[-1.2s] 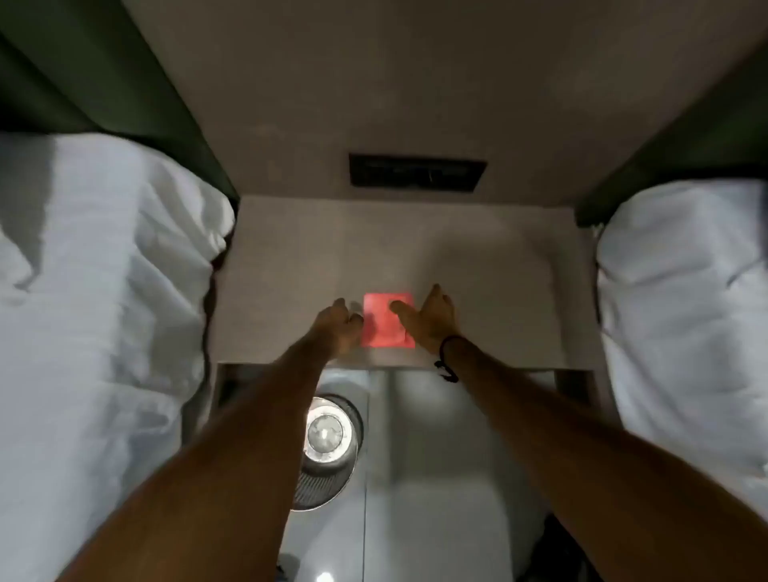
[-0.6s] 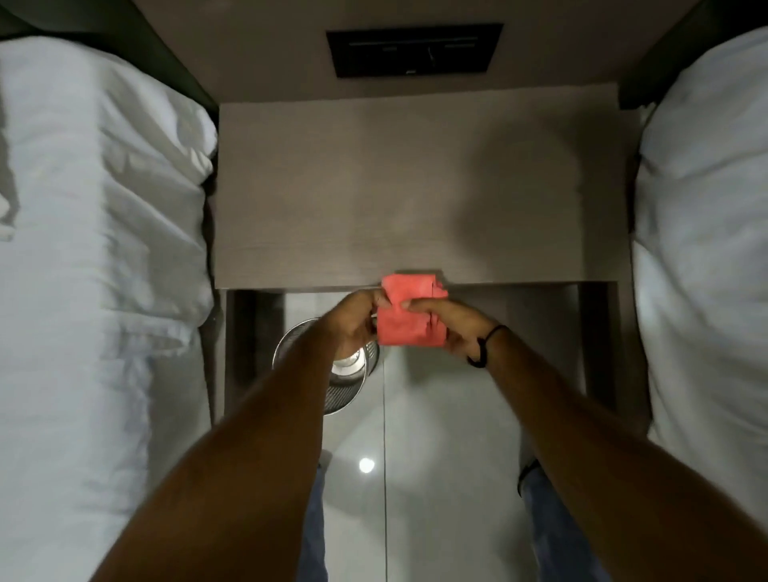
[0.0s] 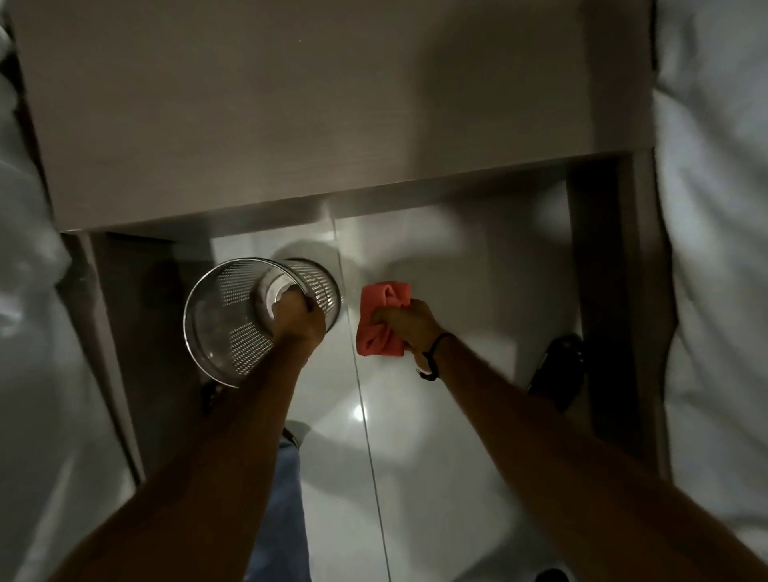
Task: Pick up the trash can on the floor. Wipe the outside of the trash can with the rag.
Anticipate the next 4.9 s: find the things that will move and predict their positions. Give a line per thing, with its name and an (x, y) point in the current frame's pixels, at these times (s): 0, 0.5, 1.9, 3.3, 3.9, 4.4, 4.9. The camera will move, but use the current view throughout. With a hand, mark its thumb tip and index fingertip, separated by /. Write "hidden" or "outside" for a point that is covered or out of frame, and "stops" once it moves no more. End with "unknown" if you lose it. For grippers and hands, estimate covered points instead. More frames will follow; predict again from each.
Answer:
red folded rag: (382, 319) (320, 324) (260, 333) (273, 368) (286, 382) (280, 355) (275, 374)
perforated metal trash can: (258, 318) (307, 310) (292, 367) (287, 350) (295, 363) (288, 354) (288, 367)
left hand: (306, 299)/(305, 304) (280, 345)/(273, 297) (206, 325)/(280, 322) (181, 337)/(259, 322) (210, 335)/(272, 333) (220, 330)/(277, 325) (207, 344)/(265, 336)
right hand: (371, 320)/(376, 309) (320, 335)/(323, 311) (256, 352)/(258, 317) (273, 407)/(264, 377) (269, 432)/(280, 373) (261, 393)/(271, 342) (268, 402)/(260, 363)

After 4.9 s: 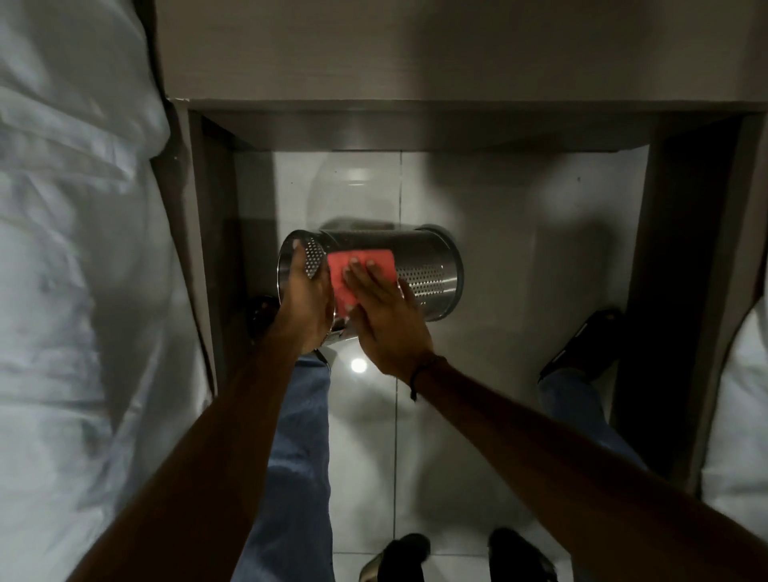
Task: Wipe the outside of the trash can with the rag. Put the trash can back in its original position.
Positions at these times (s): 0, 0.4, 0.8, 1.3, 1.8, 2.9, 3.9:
red folded rag: (361, 281) (352, 299) (358, 276) (354, 272) (340, 318) (379, 253) (464, 9)
perforated metal trash can: (371, 278) (370, 289) (373, 292) (372, 286) (364, 303) (314, 255) (366, 224)
left hand: (299, 240)/(346, 247) (276, 233)/(342, 238) (288, 241)/(349, 250) (285, 246)/(341, 250) (271, 250)/(336, 262) (362, 236)/(370, 231) (440, 11)/outside
right hand: (352, 306)/(348, 268) (349, 320)/(345, 287) (355, 293)/(353, 265) (344, 288)/(344, 255) (341, 342)/(330, 306) (380, 253)/(370, 249) (485, 10)/outside

